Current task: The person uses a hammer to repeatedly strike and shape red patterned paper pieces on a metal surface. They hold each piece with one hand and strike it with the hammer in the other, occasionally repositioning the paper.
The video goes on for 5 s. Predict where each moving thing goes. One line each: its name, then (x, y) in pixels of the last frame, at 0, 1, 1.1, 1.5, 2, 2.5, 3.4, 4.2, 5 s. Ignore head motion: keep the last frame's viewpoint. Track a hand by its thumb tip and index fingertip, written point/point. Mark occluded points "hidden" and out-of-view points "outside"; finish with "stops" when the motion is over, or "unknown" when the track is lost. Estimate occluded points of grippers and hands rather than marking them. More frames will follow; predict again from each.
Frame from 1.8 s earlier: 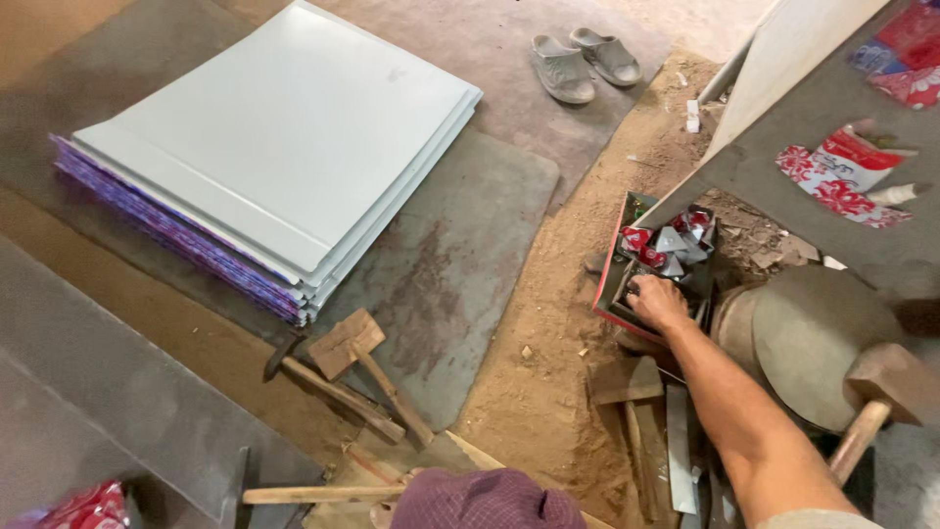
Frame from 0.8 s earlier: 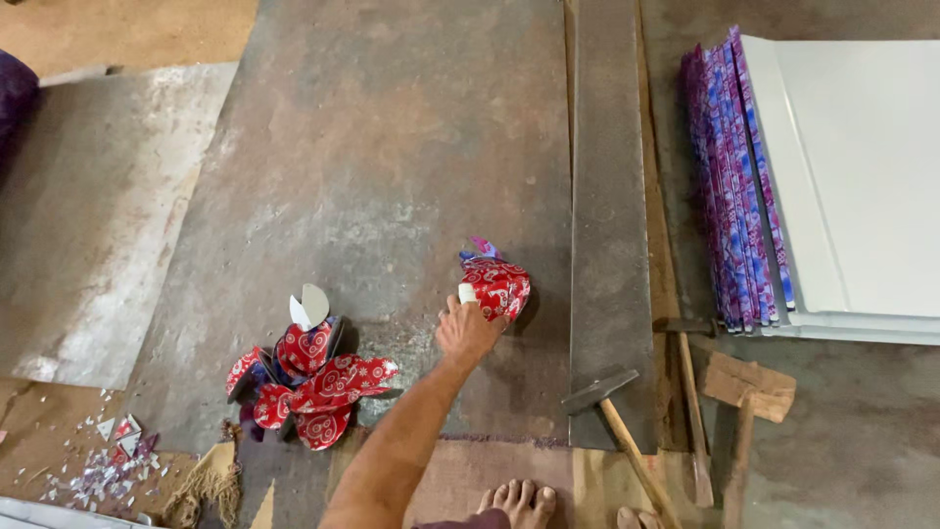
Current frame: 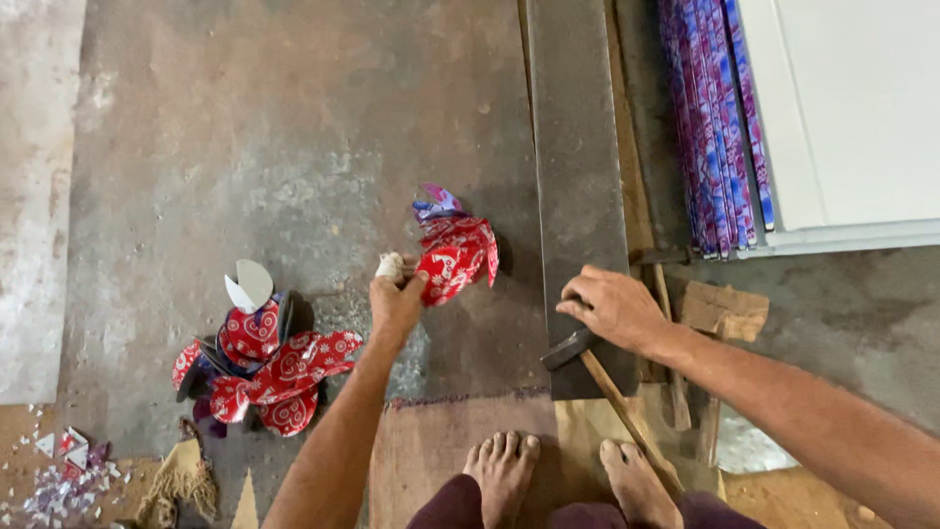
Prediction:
steel hammer with wooden handle: (608, 388) (652, 355) (642, 345) (621, 334) (626, 332) (637, 309) (622, 401) stops
red patterned petal-shaped piece: (448, 269) (536, 294) (537, 296) (541, 296) (542, 298) (542, 297) (569, 280) (555, 264) (580, 280)
left hand: (428, 273)/(426, 264) (533, 284)/(532, 276) (533, 283)/(531, 276) (536, 281)/(534, 275) (534, 282)/(534, 275) (534, 280)/(532, 271) (542, 279)/(538, 268) (529, 273)/(518, 269) (558, 286)/(547, 279)
right hand: (567, 309)/(576, 300) (673, 391)/(687, 396) (665, 384)/(684, 391) (648, 372)/(665, 373) (642, 366)/(661, 358) (659, 363)/(670, 370) (679, 370)/(664, 354) (580, 308)/(586, 299) (650, 446)/(669, 432)

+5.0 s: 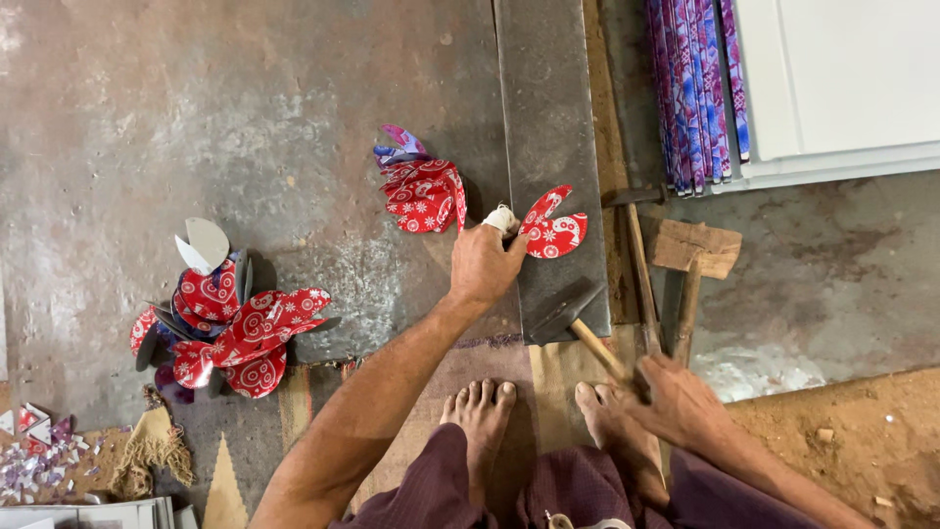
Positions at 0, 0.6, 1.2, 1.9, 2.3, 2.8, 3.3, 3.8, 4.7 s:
steel hammer with wooden handle: (596, 347) (630, 286) (604, 285) (601, 288) (625, 288) (605, 288) (597, 287) (602, 286) (599, 330)
red patterned petal-shaped piece: (551, 228) (556, 236) (556, 239) (557, 240) (548, 249) (552, 244) (555, 239) (555, 243) (520, 234)
left hand: (528, 236)/(517, 230) (532, 241)/(521, 238) (530, 243)/(521, 234) (528, 250)/(520, 239) (527, 248)/(518, 241) (526, 252)/(523, 238) (525, 253)/(522, 239) (526, 256)/(523, 241) (489, 231)/(488, 220)
right hand: (625, 392)/(643, 377) (648, 328)/(665, 331) (627, 319)/(651, 323) (627, 321)/(652, 327) (639, 323)/(655, 333) (628, 323)/(660, 329) (624, 323)/(652, 328) (629, 324)/(658, 329) (618, 353)/(629, 374)

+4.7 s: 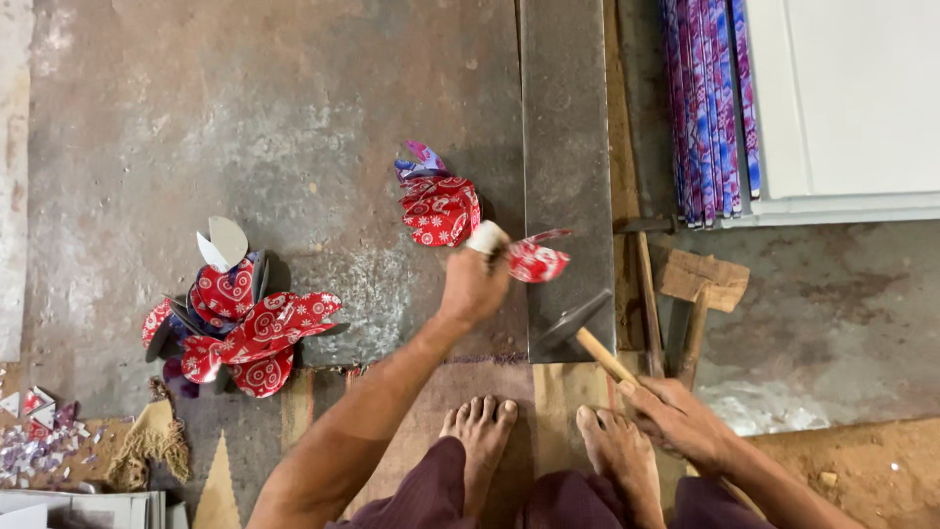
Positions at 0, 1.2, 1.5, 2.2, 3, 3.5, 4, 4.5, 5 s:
steel hammer with wooden handle: (607, 359) (616, 370) (616, 370) (635, 349) (642, 315) (635, 314) (648, 332) (643, 331) (613, 325)
red patterned petal-shaped piece: (535, 259) (484, 248) (494, 236) (542, 269) (549, 282) (552, 284) (532, 273) (544, 289) (545, 292)
left hand: (505, 254)/(505, 243) (490, 250)/(513, 254) (496, 258)/(503, 252) (534, 251)/(527, 242) (542, 275)/(542, 250) (545, 273)/(543, 259) (527, 261)/(515, 251) (539, 278)/(535, 264) (534, 279)/(541, 267)
right hand: (625, 383)/(635, 406) (579, 289)/(581, 284) (559, 282)/(564, 275) (649, 387)/(674, 382) (661, 357)/(667, 356) (654, 353)/(658, 353) (663, 372)/(672, 372) (658, 370)/(665, 369) (638, 365)/(649, 357)

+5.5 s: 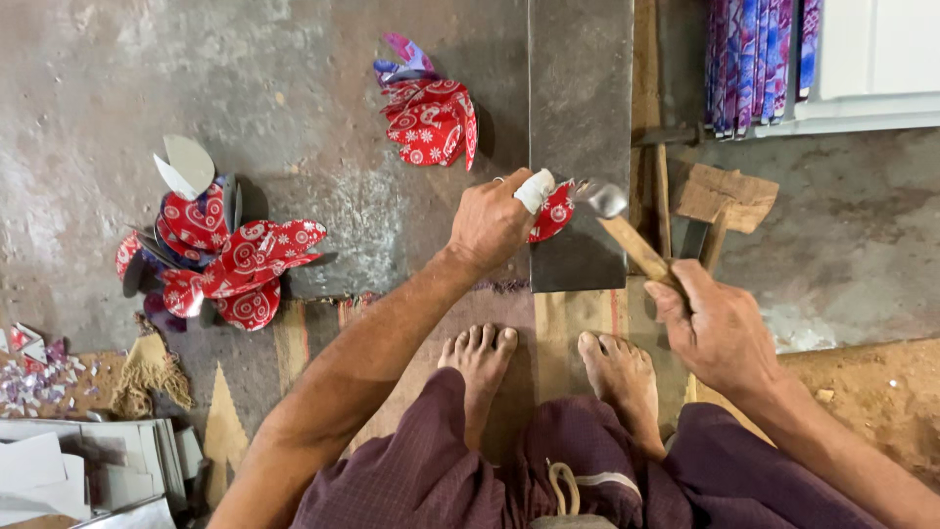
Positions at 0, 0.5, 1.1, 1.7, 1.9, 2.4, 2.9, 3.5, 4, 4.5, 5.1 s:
steel hammer with wooden handle: (637, 248) (627, 250) (655, 244) (625, 247) (644, 248) (637, 251) (664, 240) (614, 273) (621, 291) stops
red patterned petal-shaped piece: (551, 213) (551, 211) (550, 213) (550, 216) (550, 215) (551, 216) (553, 215) (462, 168) (375, 154) (164, 215) (205, 239)
left hand: (540, 200)/(545, 185) (538, 199)/(544, 182) (539, 202)/(546, 186) (541, 200)/(549, 186) (543, 201)/(549, 187) (543, 200)/(550, 187) (542, 205)/(547, 189) (485, 162)/(490, 179) (356, 148)/(364, 153) (236, 192)/(213, 179) (507, 337)/(513, 314)
right hand: (652, 288)/(664, 288) (647, 287)/(660, 282) (665, 282)/(679, 283) (649, 284)/(669, 276) (656, 285)/(675, 280) (650, 285)/(669, 280) (684, 282)/(682, 277) (625, 297)/(631, 309) (688, 268)/(672, 257) (675, 240)/(671, 243) (701, 294)/(684, 289)

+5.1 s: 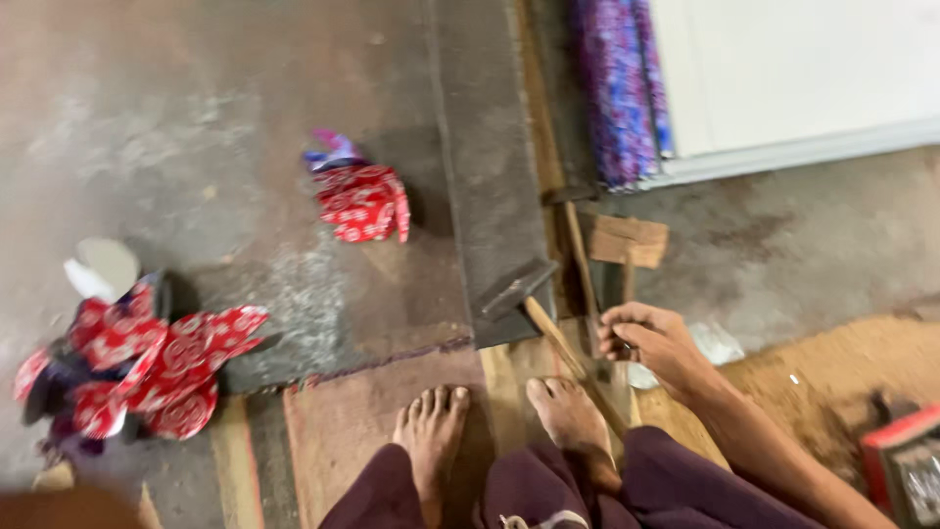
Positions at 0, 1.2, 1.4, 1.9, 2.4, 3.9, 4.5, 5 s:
steel hammer with wooden handle: (558, 344) (558, 344) (558, 344) (558, 344) (558, 344) (559, 330) (573, 309) (567, 286)
red patterned petal-shaped piece: (363, 206) (363, 206) (363, 206) (363, 206) (363, 206) (453, 246) (468, 248) (478, 254)
left hand: (456, 396)/(459, 372) (446, 410)/(449, 387) (440, 420)/(450, 389) (448, 408)/(451, 388) (447, 380)/(446, 356) (449, 240)/(433, 206) (466, 239)/(455, 221) (467, 245)/(466, 226)
right hand: (620, 328)/(606, 325) (610, 324)/(598, 324) (612, 327)/(600, 326) (610, 324)/(598, 325) (603, 300)/(591, 299) (567, 363)/(589, 348) (591, 341)/(605, 343) (587, 318)/(604, 325)

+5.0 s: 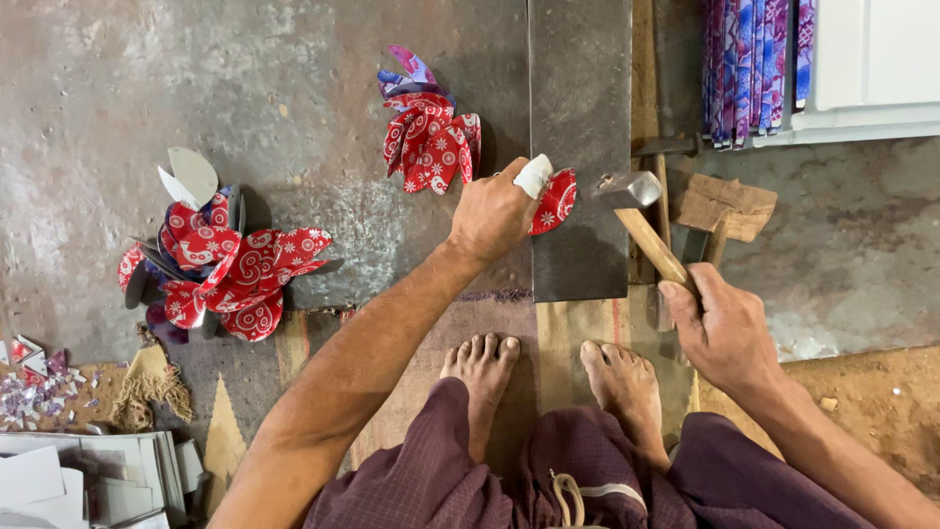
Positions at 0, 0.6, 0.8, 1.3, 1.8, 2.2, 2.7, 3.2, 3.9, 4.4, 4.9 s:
steel hammer with wooden handle: (654, 247) (624, 244) (638, 247) (650, 234) (617, 288) (623, 309) (623, 309) (623, 309) (641, 281) (644, 235) (631, 230)
red patterned petal-shaped piece: (552, 201) (550, 202) (552, 203) (552, 204) (559, 203) (532, 163) (517, 121) (574, 146) (573, 159) (577, 169) (579, 166)
left hand: (541, 189)/(543, 169) (540, 188)/(547, 168) (540, 190)/(547, 172) (537, 191)/(549, 168) (547, 188)/(547, 170) (516, 152)/(522, 131) (510, 158)/(509, 163) (542, 165)/(528, 158) (542, 175)/(532, 165) stops
right hand: (667, 286)/(684, 296) (647, 282)/(670, 285) (649, 283)/(669, 290) (671, 281)/(677, 279) (636, 314)/(641, 342) (674, 283)/(659, 266) (619, 203)/(614, 200) (623, 197)/(628, 195) (674, 312)/(680, 320) (663, 281)/(681, 277) (659, 281)/(677, 275)

